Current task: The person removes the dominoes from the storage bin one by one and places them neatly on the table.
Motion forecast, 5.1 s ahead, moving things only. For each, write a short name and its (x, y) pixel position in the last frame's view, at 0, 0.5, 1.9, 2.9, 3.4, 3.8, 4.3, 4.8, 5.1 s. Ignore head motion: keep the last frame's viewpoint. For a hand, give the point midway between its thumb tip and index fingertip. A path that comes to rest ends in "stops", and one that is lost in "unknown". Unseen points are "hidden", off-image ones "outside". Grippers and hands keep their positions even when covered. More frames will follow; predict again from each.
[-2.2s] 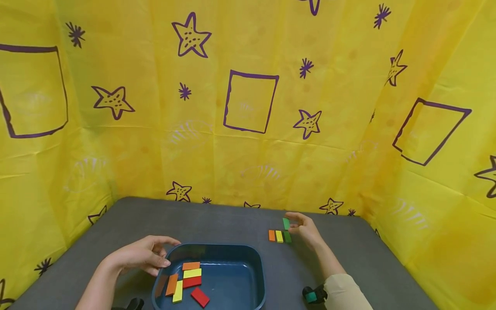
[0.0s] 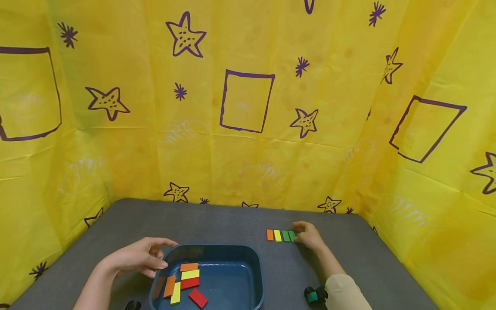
right hand: (293, 235) (293, 228) (231, 244) (197, 290) (195, 299) (194, 304) (196, 305) (198, 303) (198, 296)

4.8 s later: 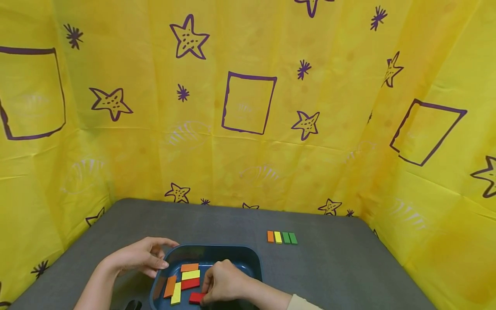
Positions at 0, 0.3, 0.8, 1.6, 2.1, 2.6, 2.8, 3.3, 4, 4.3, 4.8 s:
red domino: (198, 298) (199, 289) (203, 270) (233, 229) (255, 216) (280, 212) (286, 214) (296, 222) (301, 231) (300, 234) (299, 236)
right hand: (198, 304) (199, 296) (201, 279) (230, 235) (253, 222) (278, 219) (285, 220) (296, 229) (301, 238) (301, 241) (301, 242)

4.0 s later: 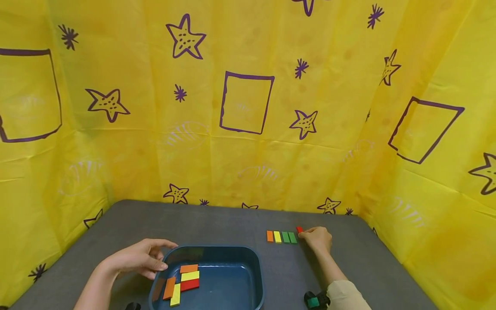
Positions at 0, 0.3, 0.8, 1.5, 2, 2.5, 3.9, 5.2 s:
right hand: (300, 238) (300, 240) (301, 242) (302, 242) (300, 233) (281, 224) (202, 256) (187, 291)

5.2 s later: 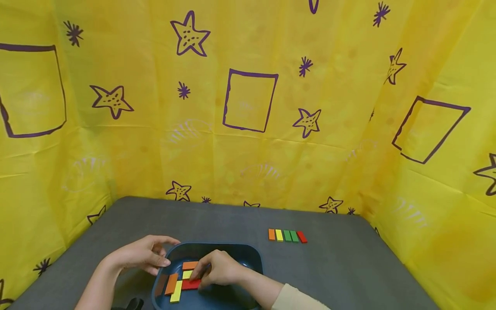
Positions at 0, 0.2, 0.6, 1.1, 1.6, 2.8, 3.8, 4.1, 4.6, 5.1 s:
red domino: (191, 284) (191, 284) (192, 284) (192, 284) (197, 273) (232, 226) (275, 216) (284, 214) (300, 219) (309, 226)
right hand: (190, 288) (190, 289) (191, 290) (191, 289) (197, 278) (231, 231) (274, 220) (284, 219) (301, 224) (310, 231)

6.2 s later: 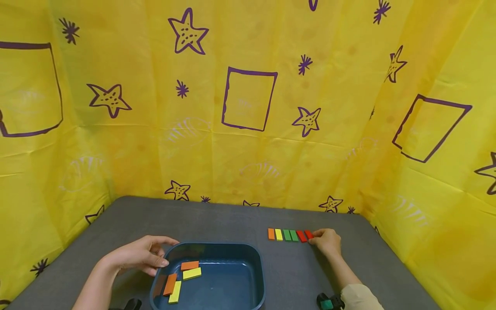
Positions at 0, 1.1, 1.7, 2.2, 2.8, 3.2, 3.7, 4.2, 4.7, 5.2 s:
right hand: (310, 241) (308, 230) (290, 227) (264, 231) (234, 237) (212, 249) (197, 267) (195, 275) stops

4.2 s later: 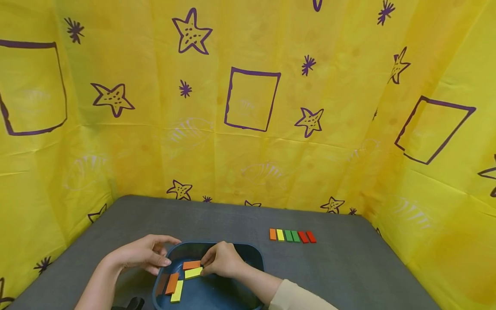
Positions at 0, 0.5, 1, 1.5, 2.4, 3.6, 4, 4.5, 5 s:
yellow domino: (194, 272) (194, 273) (195, 271) (195, 262) (225, 221) (295, 211) (308, 217) (317, 227) (318, 233)
right hand: (197, 275) (196, 278) (197, 276) (196, 267) (226, 227) (296, 217) (310, 224) (320, 233) (321, 240)

